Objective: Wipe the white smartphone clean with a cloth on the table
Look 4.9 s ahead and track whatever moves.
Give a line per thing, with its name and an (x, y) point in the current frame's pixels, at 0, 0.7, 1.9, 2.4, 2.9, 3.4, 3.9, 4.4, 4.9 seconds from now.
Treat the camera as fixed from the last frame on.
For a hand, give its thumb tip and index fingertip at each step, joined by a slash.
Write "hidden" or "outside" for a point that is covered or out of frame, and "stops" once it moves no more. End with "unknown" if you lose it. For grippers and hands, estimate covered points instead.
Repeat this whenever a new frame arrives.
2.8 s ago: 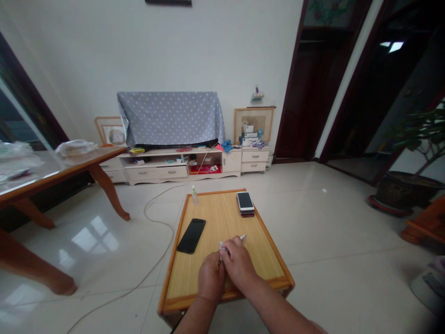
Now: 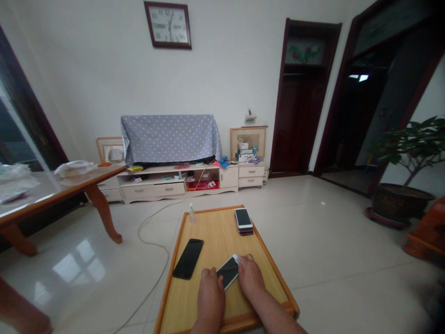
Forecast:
small white cloth: (236, 258) (241, 264) (221, 277) (216, 278) (218, 279) (228, 274) (234, 276) (242, 270) (240, 267)
left hand: (217, 277)/(217, 271) (229, 289)/(220, 268) (220, 292)/(210, 266) (213, 292)/(209, 266) (215, 293)/(210, 268) (219, 294)/(212, 269) stops
right hand: (242, 263)/(235, 262) (247, 259)/(245, 259) (224, 285)/(219, 281) (217, 290)/(212, 281) (221, 288)/(217, 278) (228, 285)/(224, 278) (233, 284)/(229, 280) (238, 279)/(236, 275) (234, 278)/(235, 271)

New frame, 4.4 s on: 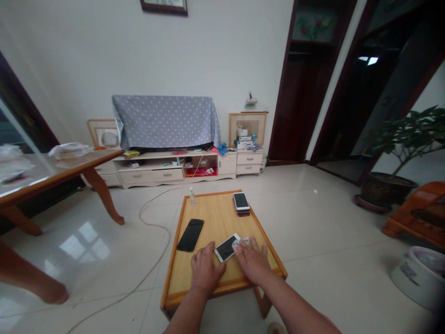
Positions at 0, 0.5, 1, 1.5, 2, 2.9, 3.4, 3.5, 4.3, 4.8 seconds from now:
small white cloth: (240, 243) (238, 240) (238, 240) (235, 239) (219, 252) (213, 251) (212, 252) (214, 254) (224, 246) (222, 244)
left hand: (222, 263)/(214, 244) (221, 262)/(215, 244) (221, 262)/(214, 244) (221, 262)/(214, 244) (218, 262)/(212, 243) (213, 261)/(210, 243) (212, 261)/(209, 244) (213, 263)/(209, 244) (217, 262)/(211, 245) (218, 259)/(212, 244)
right hand: (236, 250)/(234, 247) (233, 248)/(233, 244) (231, 247)/(232, 244) (231, 246)/(230, 242) (222, 259)/(219, 258) (215, 258)/(213, 257) (213, 258)/(211, 256) (216, 259)/(213, 256) (222, 253)/(221, 247) (221, 250)/(220, 244)

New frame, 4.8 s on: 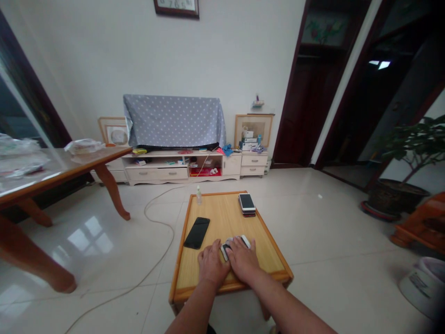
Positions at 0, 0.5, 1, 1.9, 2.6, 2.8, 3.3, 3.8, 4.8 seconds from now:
small white cloth: (230, 242) (230, 248) (238, 250) (243, 250) (247, 244) (246, 241) (242, 239) (240, 236) (246, 241)
right hand: (230, 248)/(228, 241) (231, 252)/(228, 246) (237, 256)/(233, 250) (241, 257)/(239, 251) (245, 253)/(242, 246) (244, 249)/(241, 243) (240, 248)/(239, 242) (235, 244)/(235, 238) (242, 251)/(242, 244)

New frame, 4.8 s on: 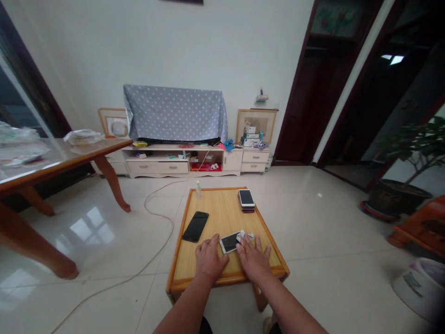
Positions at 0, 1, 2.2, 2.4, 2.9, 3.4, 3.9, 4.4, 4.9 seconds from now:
small white cloth: (243, 237) (242, 241) (226, 240) (229, 238) (243, 231) (244, 236) (241, 239) (239, 243) (225, 242)
right hand: (239, 246)/(240, 239) (238, 248)/(238, 242) (226, 247)/(224, 242) (226, 244)/(225, 239) (237, 237)/(239, 232) (239, 246)/(239, 239) unknown

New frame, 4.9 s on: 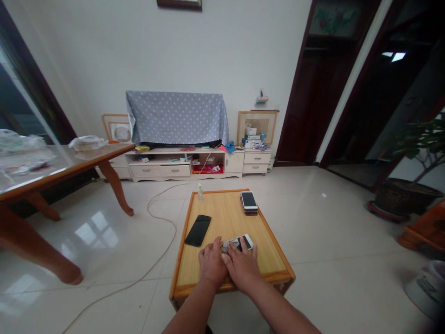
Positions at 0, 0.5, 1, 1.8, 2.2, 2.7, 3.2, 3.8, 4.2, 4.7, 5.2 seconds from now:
small white cloth: (228, 246) (227, 244) (229, 246) (244, 234) (248, 236) (250, 239) (245, 245) (247, 247) (249, 234) (251, 235) (246, 232)
left hand: (223, 255)/(220, 238) (222, 252)/(219, 237) (223, 257)/(220, 236) (227, 258)/(222, 236) (229, 258)/(222, 236) (228, 257)/(224, 239) (229, 259)/(227, 243) (233, 255)/(227, 241) stops
right hand: (226, 254)/(225, 249) (225, 249)/(224, 245) (228, 254)/(225, 248) (238, 244)/(236, 238) (244, 242)/(241, 239) (245, 246)/(242, 243) (242, 251)/(238, 248) (246, 255)/(241, 251) (245, 241)/(243, 236) (247, 242)/(246, 237) (242, 240)/(239, 236)

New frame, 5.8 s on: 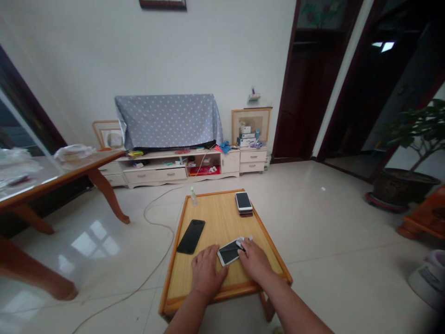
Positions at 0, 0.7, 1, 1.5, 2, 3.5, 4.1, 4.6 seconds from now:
white smartphone: (232, 251) (232, 250) (228, 249) (226, 249) stops
small white cloth: (242, 242) (245, 236) (238, 237) (233, 239) (233, 243) (227, 242) (235, 237) (232, 239)
left hand: (224, 266)/(219, 247) (221, 259)/(222, 254) (220, 258)/(222, 255) (221, 260)/(221, 254) (216, 257)/(218, 257) (220, 257)/(222, 257) stops
right hand: (241, 250)/(239, 241) (249, 236)/(246, 237) (243, 238)/(239, 238) (236, 239)/(233, 240) (236, 235)/(232, 238) (229, 242)/(228, 246) (236, 236)/(235, 240) (234, 237)/(233, 242)

